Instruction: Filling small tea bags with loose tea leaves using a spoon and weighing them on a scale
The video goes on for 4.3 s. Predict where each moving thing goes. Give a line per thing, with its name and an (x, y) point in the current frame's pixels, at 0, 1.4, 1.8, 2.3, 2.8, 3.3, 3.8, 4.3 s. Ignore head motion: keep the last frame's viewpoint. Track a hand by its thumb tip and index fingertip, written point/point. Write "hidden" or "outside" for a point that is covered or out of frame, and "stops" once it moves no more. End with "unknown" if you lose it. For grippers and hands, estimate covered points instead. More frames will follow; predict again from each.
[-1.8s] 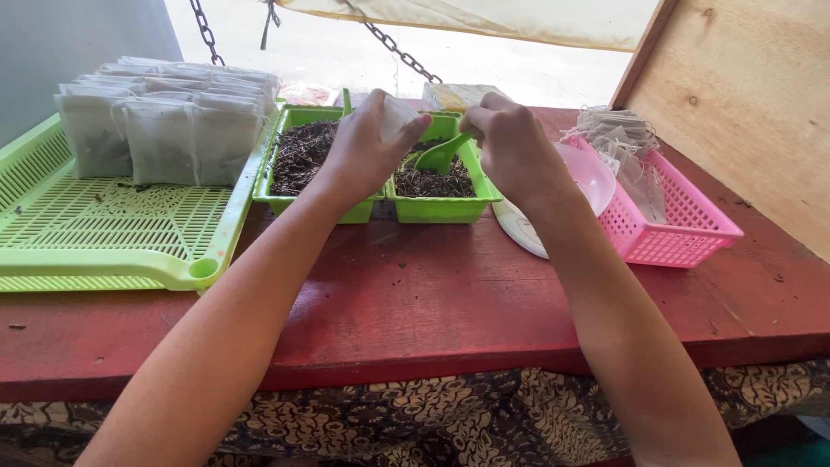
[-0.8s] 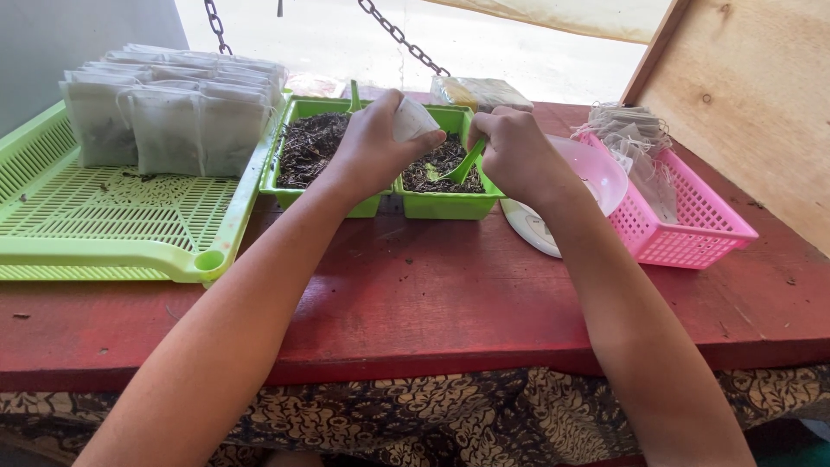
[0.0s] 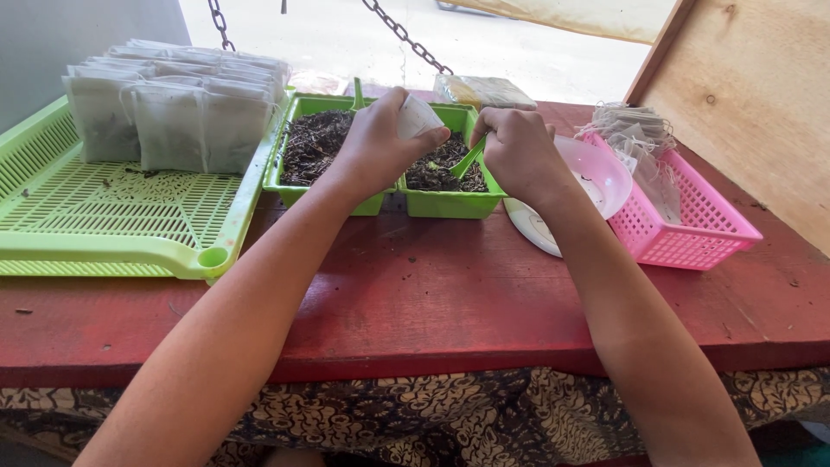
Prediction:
green plastic spoon: (467, 160) (484, 147) (505, 131) (495, 133) (481, 136) (472, 123) (465, 116) (449, 90)
small white tea bag: (418, 119) (419, 121) (424, 128) (428, 140) (432, 144) (429, 138) (431, 135) (417, 106)
left hand: (441, 131)/(417, 116) (448, 131)/(416, 126) (452, 145)/(428, 128) (453, 165)/(432, 144) (463, 168)/(437, 143) (462, 160)/(432, 139) (451, 159)/(438, 131) (451, 120)/(436, 111)
right hand: (494, 131)/(472, 147) (538, 114)/(502, 123) (569, 95)/(532, 99) (553, 91)/(519, 100) (535, 95)/(507, 97) (490, 104)/(491, 86) (470, 120)/(469, 97) (476, 95)/(493, 93)

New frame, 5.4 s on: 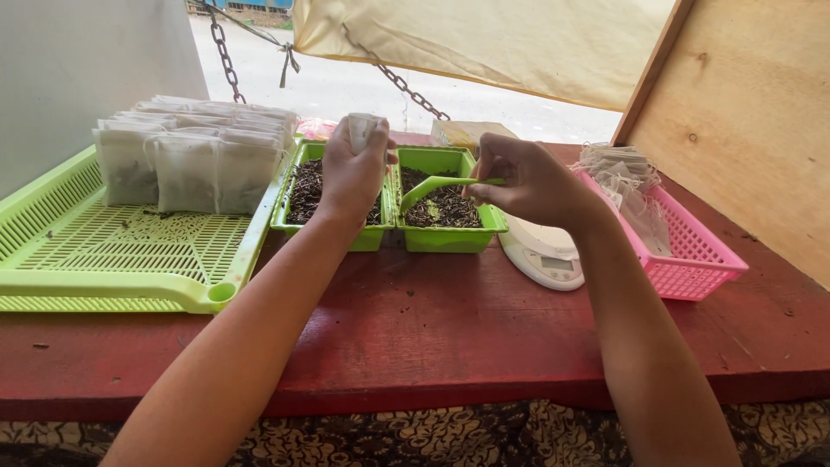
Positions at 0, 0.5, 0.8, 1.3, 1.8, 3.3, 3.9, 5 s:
green plastic spoon: (431, 185) (457, 200) (443, 205) (432, 198) (450, 197) (447, 211) stops
small white tea bag: (362, 135) (369, 137) (371, 137) (373, 138) (380, 140) (419, 173) (453, 137) (453, 139)
left hand: (384, 124)/(385, 125) (390, 129)/(390, 129) (392, 128)/(394, 130) (393, 129)/(396, 131) (399, 134)/(398, 132) (448, 142)/(450, 160) (448, 173)/(429, 143) (444, 169)/(436, 154)
right hand: (472, 193)/(478, 186) (478, 191)/(481, 181) (465, 199)/(468, 188) (472, 182)/(458, 180) (479, 180)/(468, 184) (467, 174)/(465, 182) (453, 156)/(465, 152) (446, 167)/(450, 159)

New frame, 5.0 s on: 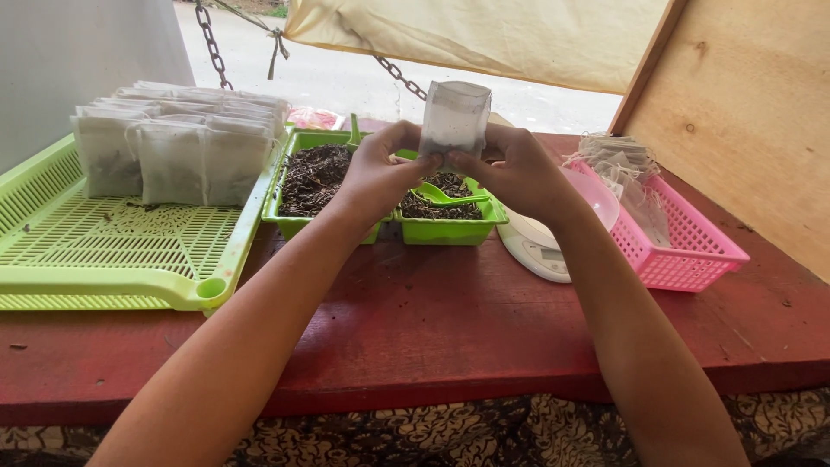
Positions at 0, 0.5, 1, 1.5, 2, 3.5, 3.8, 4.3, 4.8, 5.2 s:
small white tea bag: (454, 126) (447, 132) (448, 139) (439, 153) (442, 162) (455, 145) (461, 144) (454, 141) (459, 144) (453, 134)
left hand: (444, 157)/(435, 142) (438, 153)/(437, 140) (442, 155)/(439, 143) (440, 148)/(440, 139) (428, 154)/(433, 136) (429, 146)/(435, 146) (424, 141)/(436, 136) (450, 154)/(450, 154) (454, 168)/(447, 159) (453, 158)/(445, 143)
right hand: (447, 154)/(450, 147) (439, 156)/(444, 146) (446, 143)/(445, 136) (446, 142)/(439, 141) (451, 151)/(459, 155) (473, 127)/(468, 140) (477, 121)/(474, 134) (465, 127)/(461, 136) (456, 146)/(469, 131) (447, 153)/(451, 140)

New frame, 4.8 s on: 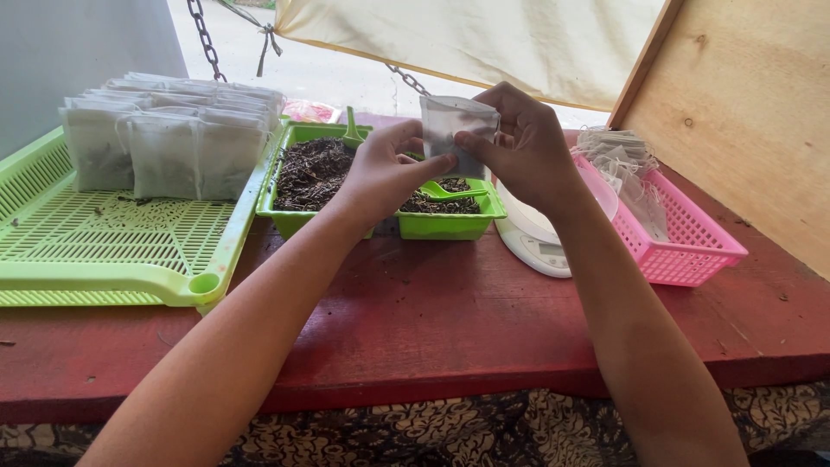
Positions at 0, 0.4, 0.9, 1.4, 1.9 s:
small white tea bag: (458, 136) (452, 126) (455, 120) (509, 136) (573, 156)
left hand: (453, 160)/(445, 151) (452, 151)/(444, 135) (457, 160)/(449, 137) (494, 170)/(477, 157) (555, 163)/(546, 164)
right hand: (455, 139)/(468, 123) (445, 145)/(450, 132) (446, 142)/(451, 116) (511, 157)/(526, 129) (588, 165)/(588, 159)

